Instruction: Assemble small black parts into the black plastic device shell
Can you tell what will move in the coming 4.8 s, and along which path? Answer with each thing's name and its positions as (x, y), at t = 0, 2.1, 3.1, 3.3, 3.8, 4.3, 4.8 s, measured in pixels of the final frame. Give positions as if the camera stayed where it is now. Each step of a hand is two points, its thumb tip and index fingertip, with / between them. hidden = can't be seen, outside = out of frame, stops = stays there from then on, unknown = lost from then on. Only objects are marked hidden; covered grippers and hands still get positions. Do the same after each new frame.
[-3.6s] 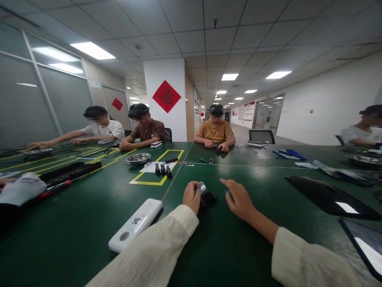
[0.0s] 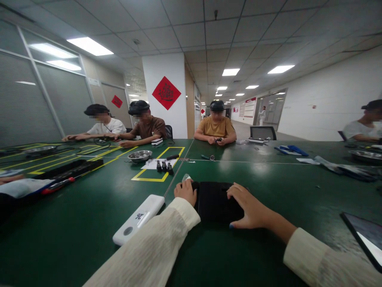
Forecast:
small black latch part with clear plastic bag: (192, 185) (196, 187) (199, 182) (210, 182) (225, 187) (238, 175) (232, 183)
black plastic device shell: (220, 203) (238, 219) stops
left hand: (195, 191)/(192, 182) (198, 193)/(197, 185) (199, 187)/(196, 179) (208, 189)/(206, 183) (215, 198)/(217, 191) (212, 194)/(216, 185) (212, 194)/(215, 187)
right hand: (234, 226)/(230, 201) (310, 185)/(306, 188) (245, 182)/(243, 178) (240, 182)/(236, 179) (230, 189)/(228, 185) (238, 186)/(238, 180) (234, 191)/(236, 182)

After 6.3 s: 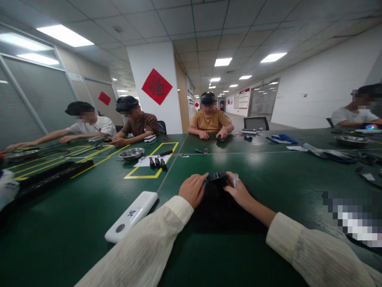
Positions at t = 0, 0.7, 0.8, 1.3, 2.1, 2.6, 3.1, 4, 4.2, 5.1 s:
small black latch part with clear plastic bag: (219, 180) (218, 181) (218, 181) (222, 182) (224, 180) (223, 181) (221, 184) (229, 177) (220, 184) (218, 179)
left hand: (203, 186)/(208, 175) (207, 192)/(212, 176) (206, 192)/(212, 176) (205, 191)/(211, 175) (205, 191)/(212, 177) (206, 191)/(212, 178) (205, 191)/(215, 179) (206, 192)/(215, 177) (215, 198)/(215, 178) (206, 184)/(208, 198)
right hand: (224, 186)/(221, 177) (227, 178)/(224, 173) (227, 178)/(224, 174) (229, 179)/(226, 177) (229, 173)/(227, 174) (228, 176)/(225, 174) (227, 181)/(224, 182) (229, 175)/(226, 167) (229, 173)/(226, 165) (225, 175)/(221, 172)

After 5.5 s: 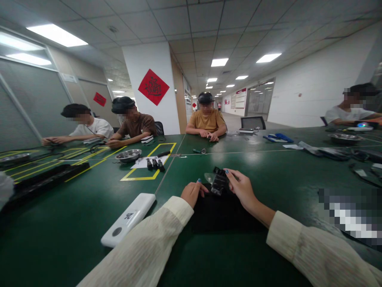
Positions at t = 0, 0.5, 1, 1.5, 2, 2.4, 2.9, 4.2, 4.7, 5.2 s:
left hand: (200, 180)/(208, 193) (202, 183)/(207, 195) (201, 183)/(206, 195) (200, 181)/(201, 197) (200, 183)/(203, 198) (201, 184)/(203, 199) (202, 185)/(203, 199) (207, 192)/(208, 201) (196, 181)/(198, 192) (183, 175)/(186, 178)
right hand: (227, 172)/(224, 171) (227, 177)/(223, 175) (227, 177)/(228, 186) (234, 177)/(230, 175) (235, 178)/(236, 178) (233, 179)/(235, 176) (234, 179)/(235, 178) (216, 193)/(210, 189) (218, 185)/(219, 180) (222, 180)/(226, 182)

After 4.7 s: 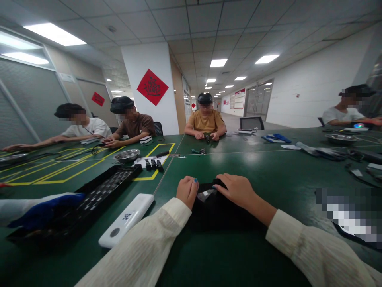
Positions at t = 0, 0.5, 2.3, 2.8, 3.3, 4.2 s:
black plastic device shell: (224, 207) (227, 207) (216, 194) stops
left hand: (195, 181)/(197, 192) (181, 176)/(185, 178) (202, 186)/(199, 194) (204, 188)/(200, 196) (203, 188)/(198, 199) (204, 190)/(201, 197)
right hand: (216, 186)/(217, 180) (220, 180)/(224, 182) (223, 184)/(225, 192) (223, 183)/(223, 191) unknown

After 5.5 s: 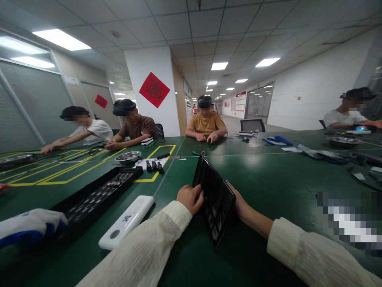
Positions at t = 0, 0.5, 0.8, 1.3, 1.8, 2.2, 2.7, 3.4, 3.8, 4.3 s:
left hand: (203, 193)/(200, 198) (203, 194)/(198, 202) (203, 192)/(198, 201) (203, 192)/(198, 203) (203, 193)/(200, 198) (204, 191)/(200, 195) (202, 193)/(201, 190) (203, 191)/(200, 194) (202, 194)/(201, 191) (203, 191)/(200, 191)

